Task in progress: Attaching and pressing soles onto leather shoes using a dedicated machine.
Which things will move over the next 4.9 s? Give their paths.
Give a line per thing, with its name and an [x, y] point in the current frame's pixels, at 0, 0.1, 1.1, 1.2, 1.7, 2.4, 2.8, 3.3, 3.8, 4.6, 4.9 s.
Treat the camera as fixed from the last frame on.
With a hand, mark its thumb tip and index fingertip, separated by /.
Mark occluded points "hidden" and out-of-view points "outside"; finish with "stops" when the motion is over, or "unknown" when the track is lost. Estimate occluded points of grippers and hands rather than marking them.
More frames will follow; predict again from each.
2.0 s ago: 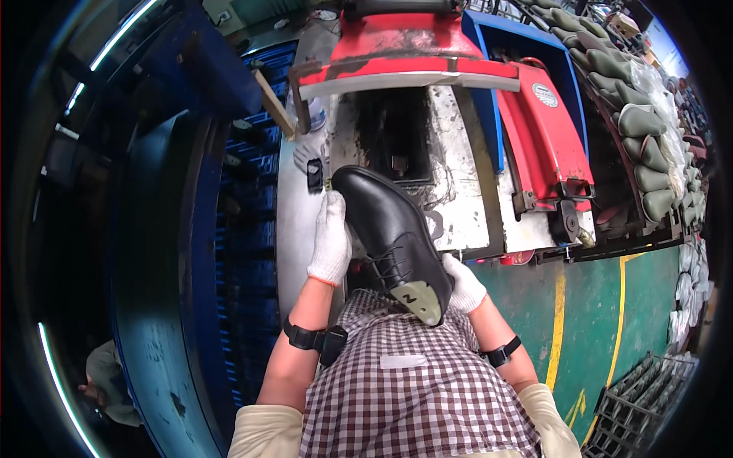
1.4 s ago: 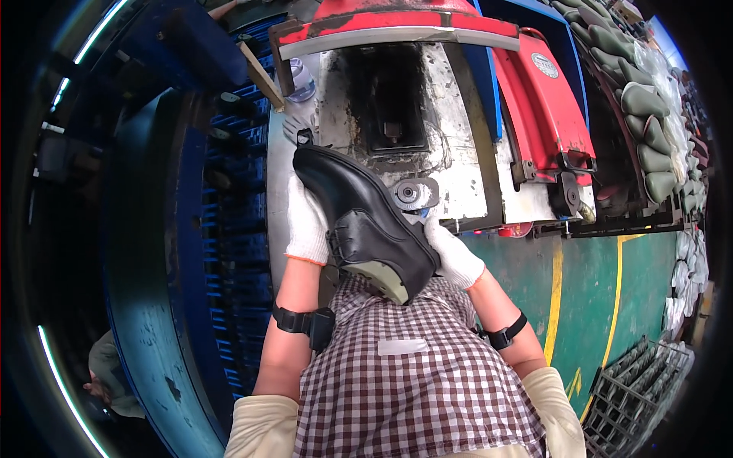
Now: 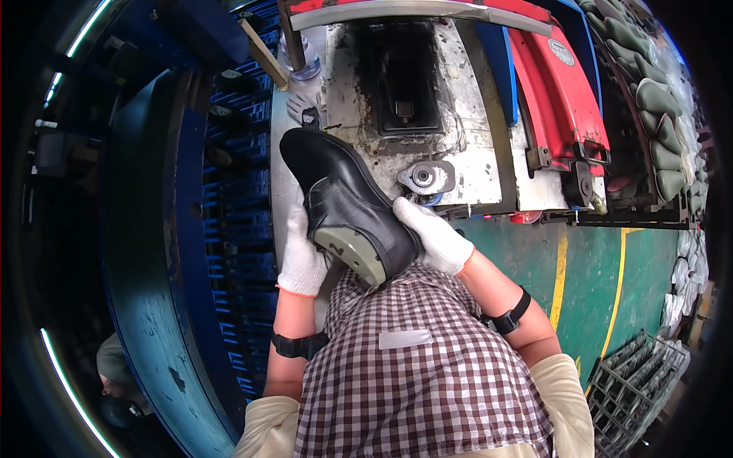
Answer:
black leather shoe on green last: [347, 204] [349, 201] [360, 192] [360, 193] [300, 194] [210, 191] [227, 191] stops
black leather shoe on green last: hidden hidden hidden hidden hidden hidden [235, 316] [236, 331] [244, 316] [399, 86] [396, 80]
left hand: [291, 205]/[323, 188] [281, 200]/[322, 182] [337, 213]/[331, 177] [329, 210]/[330, 176] [298, 222]/[309, 197] [216, 215]/[206, 223] [242, 289]/[231, 305] [242, 323]/[244, 321] [250, 333]/[253, 319] [323, 145]/[294, 121] [297, 103]/[239, 62]
right hand: [398, 196]/[370, 207] [400, 194]/[368, 205] [413, 197]/[366, 211] [409, 191]/[363, 215] [356, 216]/[349, 184] [413, 171]/[410, 160] [422, 169]/[419, 159] [420, 169]/[418, 160] [420, 168]/[419, 160] [394, 90]/[408, 64] [383, 101]/[390, 72]

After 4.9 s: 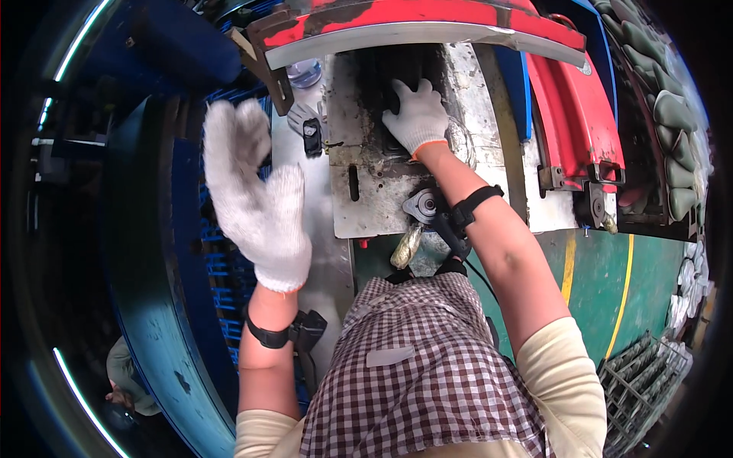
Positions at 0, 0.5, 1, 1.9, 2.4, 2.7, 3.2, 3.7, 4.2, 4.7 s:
black leather shoe on green last: hidden hidden hidden hidden hidden hidden hidden [567, 124] [566, 162] [504, 194]
red press lid with black handle: [418, 23] [446, 14] [435, 82] [408, 85] [416, 83] stops
red press lid with black handle: [575, 114] [575, 114] [575, 114] [575, 114] [575, 114] [575, 114] [579, 102] [637, 93] [626, 68] [626, 68]
metal cam latch with taped lever: [421, 211] [421, 211] [421, 211] [434, 214] [448, 199] stops
left hand: [287, 160]/[218, 109] outside [503, 65]/[466, 73] [451, 173]/[432, 165] [451, 152]/[442, 148] [507, 151]/[511, 137] [594, 195]/[613, 173] [666, 96]/[673, 77] [578, 69]/[550, 39] [480, 199]/[482, 165]
right hand: [390, 116]/[397, 83] [396, 117]/[405, 87] [475, 196]/[474, 191] [437, 236]/[423, 247] [580, 198]/[578, 190] [605, 208]/[603, 208] [574, 243]/[582, 235] [558, 130]/[573, 109] [602, 167]/[583, 154] [560, 199]/[515, 187]

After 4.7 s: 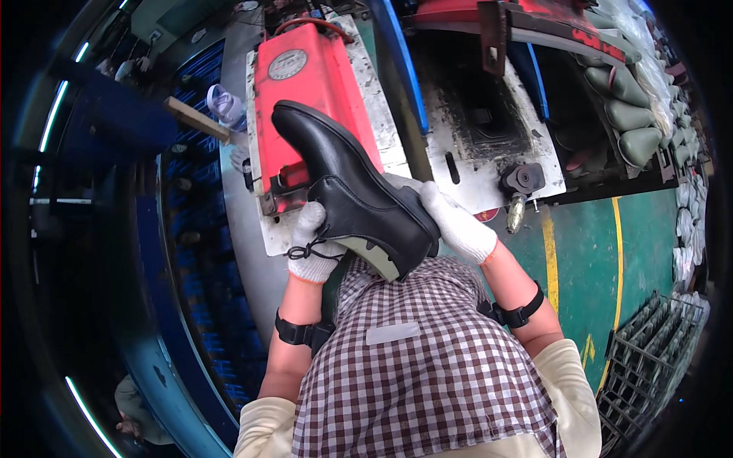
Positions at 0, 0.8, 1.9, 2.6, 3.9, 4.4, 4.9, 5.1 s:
black leather shoe on green last: [357, 192] [303, 231] [278, 245] [273, 271] [300, 236] [309, 230] [315, 224] [317, 220]
left hand: [313, 204]/[341, 171] [280, 265]/[302, 190] [256, 234]/[298, 198] [238, 255]/[269, 222] [257, 233]/[282, 193] [253, 218]/[284, 195] [261, 218]/[286, 199] [268, 217]/[293, 199]
right hand: [420, 181]/[383, 181] [376, 203]/[341, 220] [362, 279]/[335, 222] [360, 303]/[336, 228] [361, 259]/[343, 209] [376, 219]/[351, 216] [373, 202]/[340, 215] [377, 199]/[337, 219]

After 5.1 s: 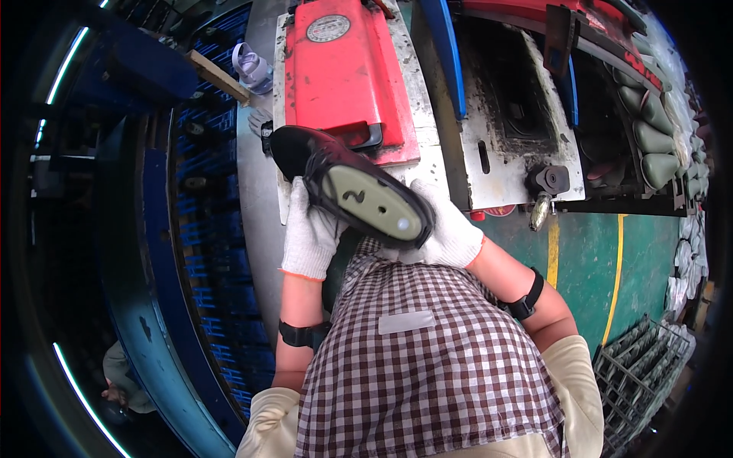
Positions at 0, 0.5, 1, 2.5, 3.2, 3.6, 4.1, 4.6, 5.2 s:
black leather shoe on green last: [349, 189] [363, 181] [362, 179] [318, 200] [216, 230] [222, 239] [198, 218] [196, 210] [196, 210]
left hand: [295, 180]/[323, 165] [290, 175]/[313, 167] [288, 174]/[326, 171] [279, 206]/[300, 194] [251, 246]/[268, 224] [227, 237]/[231, 235] [199, 212]/[200, 215] [221, 287]/[214, 304] [209, 319]/[216, 314]
right hand: [417, 175]/[372, 191] [419, 185]/[370, 205] [422, 181]/[373, 196] [381, 212]/[357, 202] [284, 228]/[279, 204] [355, 195]/[348, 178] [367, 194]/[363, 170] [372, 193]/[367, 171] [371, 189]/[364, 168]

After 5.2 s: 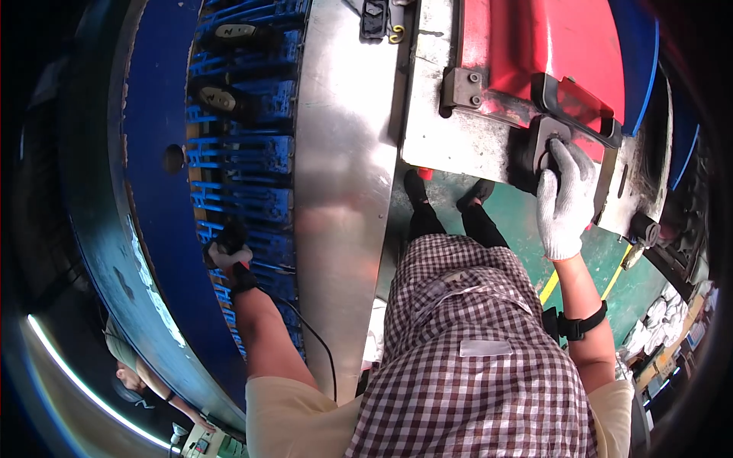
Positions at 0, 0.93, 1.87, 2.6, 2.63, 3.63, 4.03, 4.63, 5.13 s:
black leather shoe on green last: [227, 243] [643, 185] [694, 257] [686, 256] [684, 253] hidden [706, 196] [706, 190] [710, 225]
left hand: [212, 241]/[222, 235] [529, 258]/[521, 204] [607, 257]/[618, 164] [597, 218]/[600, 168] [595, 219]/[598, 168] [652, 232]/[629, 147] [701, 222]/[675, 132] unknown
right hand: [550, 171]/[555, 144] [609, 267]/[589, 169] [612, 303]/[653, 214] [633, 257]/[629, 188] [629, 257]/[628, 186] [671, 238]/[658, 190] [663, 145]/[672, 138] [648, 142]/[660, 129] [657, 225]/[658, 218]

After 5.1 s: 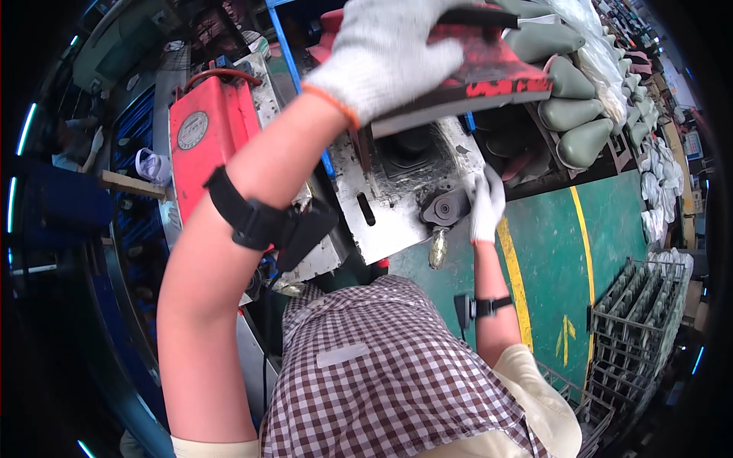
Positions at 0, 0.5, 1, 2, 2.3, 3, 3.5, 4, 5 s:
red press lid with black handle: [212, 143] [212, 143] [212, 143] [224, 166] [225, 164] stops
red press lid with black handle: [447, 69] [393, 102] stops
metal cam latch with taped lever: [261, 278] [261, 278] [261, 278] [251, 283] [247, 287] [241, 291] stops
left hand: [458, 51]/[461, 2] [420, 189]/[444, 172] [417, 191]/[432, 183] [264, 245]/[251, 238] [268, 245]/[253, 236] [272, 240]/[257, 235] stops
right hand: [481, 178]/[485, 168] [450, 237]/[433, 240] [504, 213]/[489, 215] [277, 285]/[280, 270] [277, 282]/[282, 269] [279, 280]/[288, 264] stops

